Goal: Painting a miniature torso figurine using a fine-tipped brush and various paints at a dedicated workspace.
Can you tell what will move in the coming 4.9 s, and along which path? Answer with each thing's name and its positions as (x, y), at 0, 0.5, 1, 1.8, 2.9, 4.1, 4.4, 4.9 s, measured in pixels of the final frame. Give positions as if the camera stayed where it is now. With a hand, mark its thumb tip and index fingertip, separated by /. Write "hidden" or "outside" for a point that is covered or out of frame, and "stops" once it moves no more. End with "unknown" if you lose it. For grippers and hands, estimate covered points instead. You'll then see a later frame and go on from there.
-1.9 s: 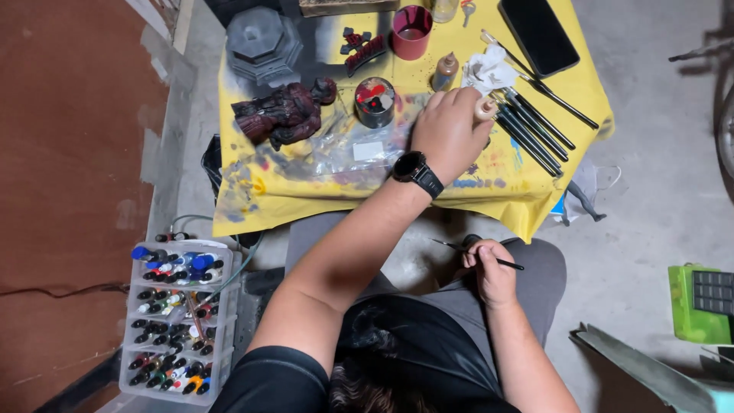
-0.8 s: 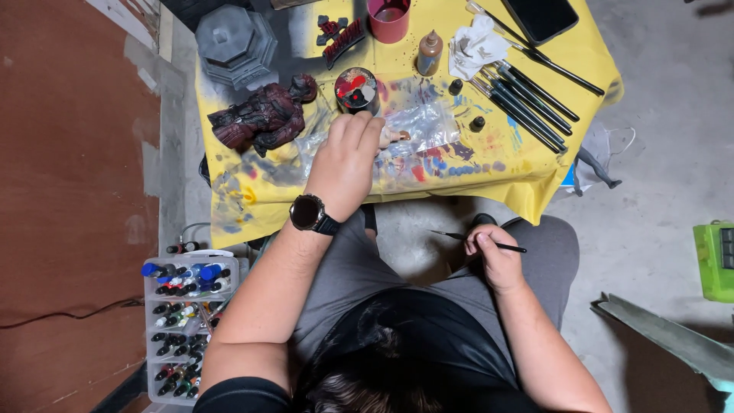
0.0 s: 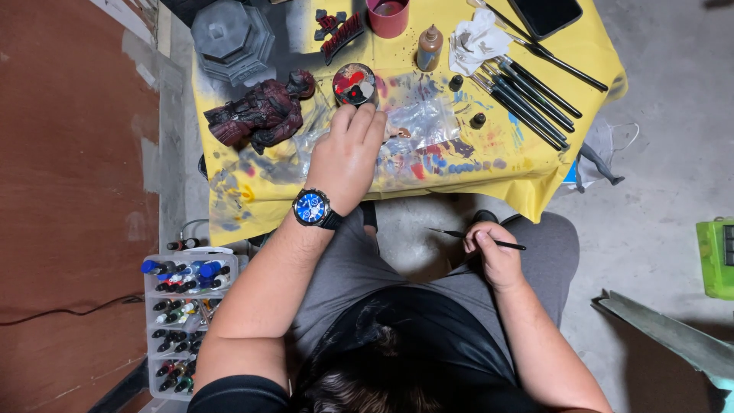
light beige paint bottle: (383, 135) (384, 135) (383, 135) (391, 102) (403, 76) stops
black fine-tipped paintbrush: (481, 239) (480, 239) (480, 239) (479, 240) (501, 232) (454, 152) stops
left hand: (365, 132)/(380, 115) (367, 129)/(381, 113) (366, 130)/(380, 113) (396, 118)/(390, 83) (424, 92)/(382, 14) (386, 148)/(375, 119) stops
right hand: (477, 231)/(468, 237) (477, 230)/(468, 238) (477, 231)/(468, 238) (476, 231)/(467, 238) (503, 235)/(500, 228) (443, 145)/(441, 145) (439, 145)/(436, 144) (440, 147)/(435, 147)

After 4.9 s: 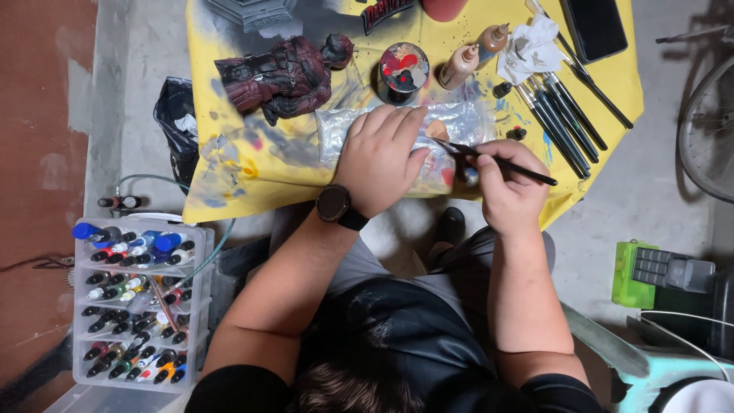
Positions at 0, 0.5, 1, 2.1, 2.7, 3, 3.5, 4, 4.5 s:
black fine-tipped paintbrush: (495, 162) (504, 159) (509, 164) (506, 158) (504, 162) (496, 158) (497, 163) (509, 160) (510, 167)
right hand: (484, 154)/(479, 153) (496, 151)/(490, 148) (498, 157)/(493, 155) (494, 152)/(489, 148) (491, 156)/(486, 152) (481, 152)/(478, 148) (481, 156)/(477, 154) (499, 155)/(494, 153) (500, 160)/(494, 158)

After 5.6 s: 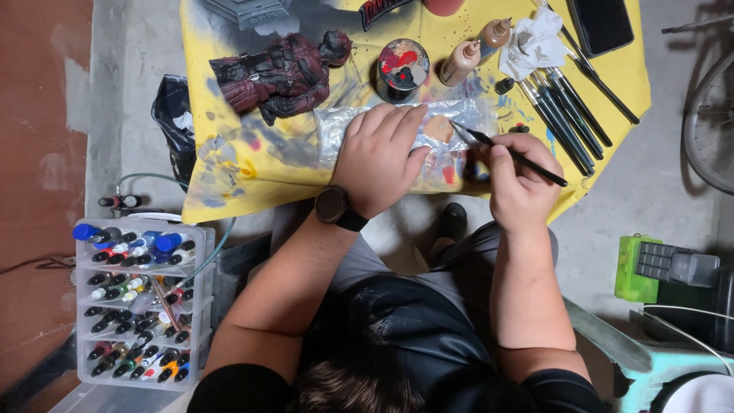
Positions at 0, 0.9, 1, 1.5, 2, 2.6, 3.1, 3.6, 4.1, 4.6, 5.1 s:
black fine-tipped paintbrush: (508, 153) (494, 156) (496, 158) (505, 165) (512, 166) (508, 164) (504, 156) (499, 167) (511, 170) stops
right hand: (499, 147)/(493, 144) (484, 149)/(479, 144) (487, 150)/(481, 147) (490, 158)/(484, 157) (500, 159)/(494, 157) (496, 155)/(491, 153) (493, 150)/(485, 146) (485, 159)/(482, 155) (497, 164)/(494, 159) stops

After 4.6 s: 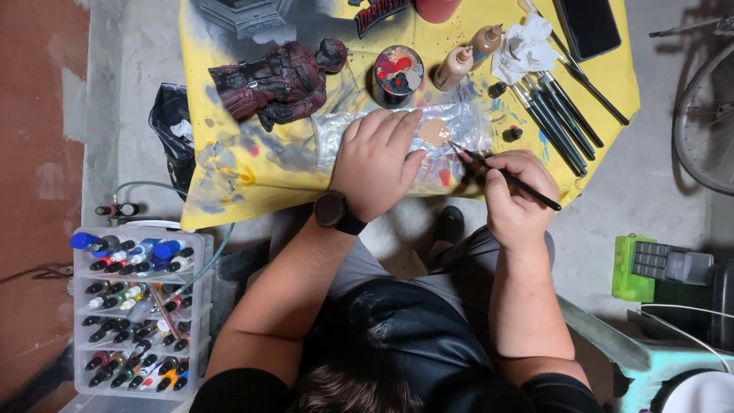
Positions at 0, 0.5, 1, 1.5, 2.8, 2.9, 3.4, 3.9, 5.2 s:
black fine-tipped paintbrush: (503, 174) (504, 176) (502, 168) (492, 166) (502, 168) (502, 169) (513, 161) (528, 156) (510, 156)
dark red torso figurine: (276, 83) (276, 83) (276, 83) (276, 83) (276, 83) (276, 83) (276, 83) (288, 78) (299, 191)
left hand: (426, 148)/(419, 113) (427, 148)/(421, 114) (426, 149)/(419, 114) (427, 147)/(420, 114) (426, 149)/(419, 115) (426, 148)/(420, 114) (428, 153)/(428, 124) (301, 89)/(284, 28) (283, 221)/(282, 157)
right hand: (493, 168)/(490, 163) (493, 171)/(490, 166) (494, 162)/(489, 156) (480, 161)/(476, 156) (491, 162)/(486, 157) (493, 162)/(486, 157) (515, 154)/(504, 154) (514, 149)/(514, 144) (503, 144)/(497, 144)

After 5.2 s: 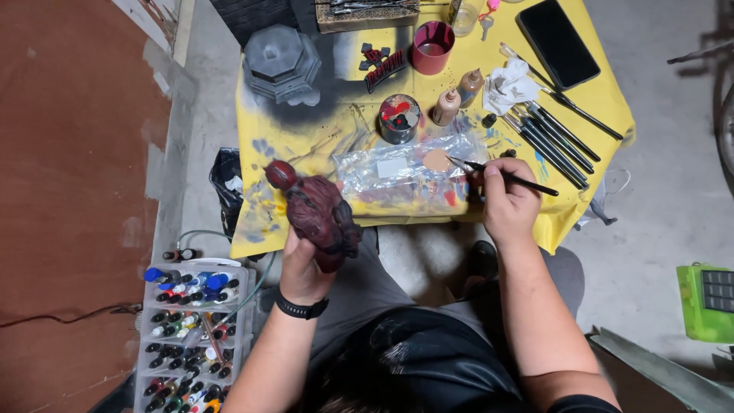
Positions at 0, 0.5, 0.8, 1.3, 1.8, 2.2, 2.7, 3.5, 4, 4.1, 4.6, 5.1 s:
dark red torso figurine: (319, 215) (338, 229) (351, 237) (368, 250) (376, 255) (386, 257) (395, 260) (407, 264) stops
left hand: (304, 236)/(305, 188) (325, 252)/(341, 210) (318, 239)/(364, 211) (339, 244)/(377, 225) (350, 242)/(381, 221) (365, 260)/(382, 231) (377, 264)/(388, 233) (390, 266)/(395, 245) (391, 273)/(395, 246) (393, 273)/(396, 245) (394, 276)/(397, 239) (398, 274)/(403, 235)
right hand: (495, 166)/(489, 166) (492, 163)/(485, 168) (490, 163)/(482, 170) (495, 165)/(487, 168) (492, 162)/(484, 167) (480, 167)/(473, 171) (477, 166)/(469, 170) (492, 173)/(484, 177) (491, 171)/(484, 175) (491, 175)/(484, 177) (484, 175)/(478, 177) (481, 172)/(476, 170)

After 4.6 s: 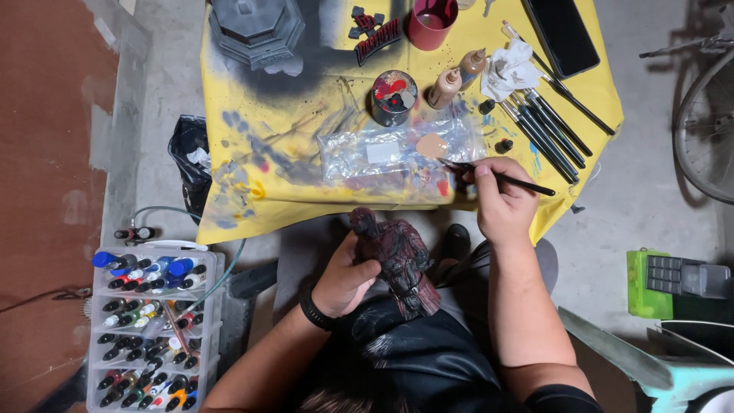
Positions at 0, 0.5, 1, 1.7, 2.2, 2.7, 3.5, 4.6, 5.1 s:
black fine-tipped paintbrush: (498, 177) (491, 170) (499, 173) (527, 255) (501, 287) (517, 300) (511, 300) stops
dark red torso figurine: (397, 259) (397, 259) (400, 258) (419, 254) (427, 238) stops
left hand: (381, 268)/(385, 228) (387, 267)/(392, 226) (389, 265)/(391, 223) (421, 271)/(410, 218) (449, 260)/(429, 190) (452, 262)/(429, 197) stops
right hand: (482, 166)/(475, 167) (479, 162)/(474, 160) (488, 162)/(480, 163) (522, 259)/(522, 250) (487, 289)/(489, 272) (484, 290)/(493, 277) (471, 281)/(477, 273) (468, 282)/(473, 274) (463, 283)/(468, 274)

